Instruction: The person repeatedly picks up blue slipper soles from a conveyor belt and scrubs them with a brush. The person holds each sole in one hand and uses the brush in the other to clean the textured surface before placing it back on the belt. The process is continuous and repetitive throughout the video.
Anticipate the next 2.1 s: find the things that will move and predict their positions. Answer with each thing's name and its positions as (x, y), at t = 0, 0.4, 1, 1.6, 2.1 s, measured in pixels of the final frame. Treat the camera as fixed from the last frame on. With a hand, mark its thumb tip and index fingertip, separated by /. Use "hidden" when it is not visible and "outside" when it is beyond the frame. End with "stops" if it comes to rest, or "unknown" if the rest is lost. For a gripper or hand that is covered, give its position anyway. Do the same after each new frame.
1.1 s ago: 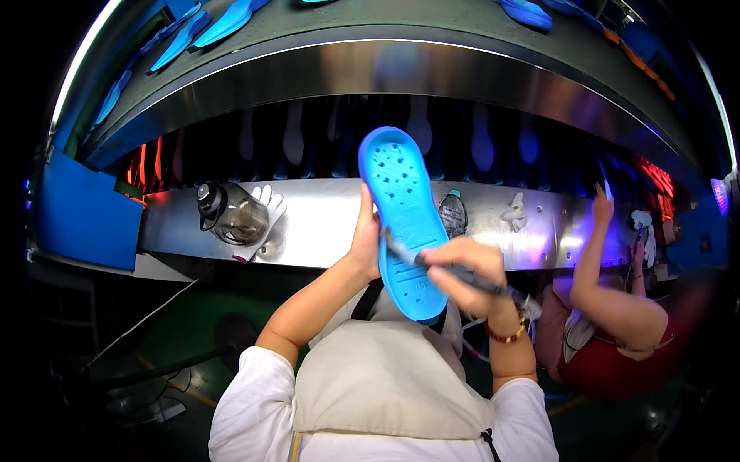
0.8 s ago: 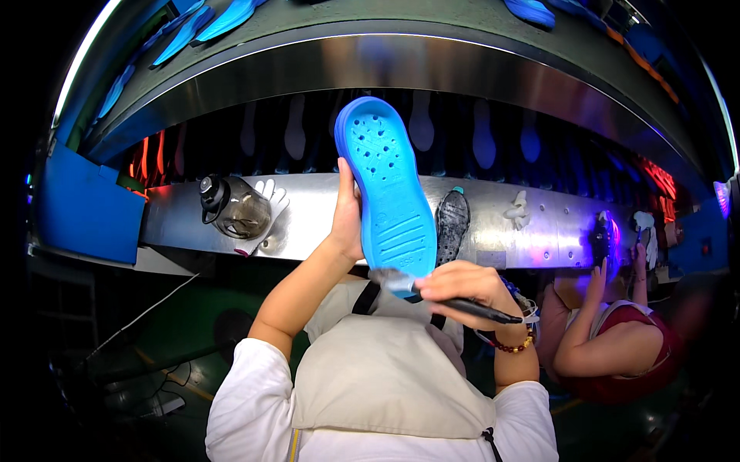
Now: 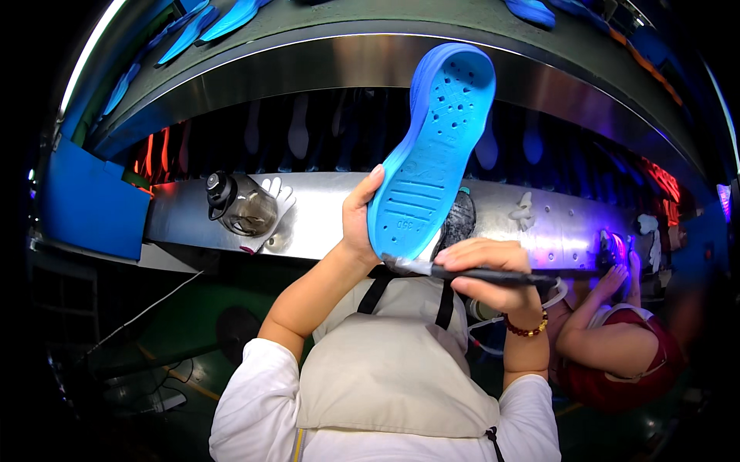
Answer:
blue slipper sole: (432, 156) (467, 215) (439, 241) (454, 198) outside
black-handled brush with hose: (465, 274) (473, 272) (501, 270) (504, 253) (529, 260)
left hand: (377, 164)/(432, 162) (422, 187)/(450, 202) (426, 219)/(431, 232) (426, 183)/(447, 185) outside/(475, 2)
right hand: (454, 280)/(448, 266) (462, 286)/(454, 271) (488, 280)/(479, 266) (489, 243)/(487, 228) (530, 256)/(523, 244)

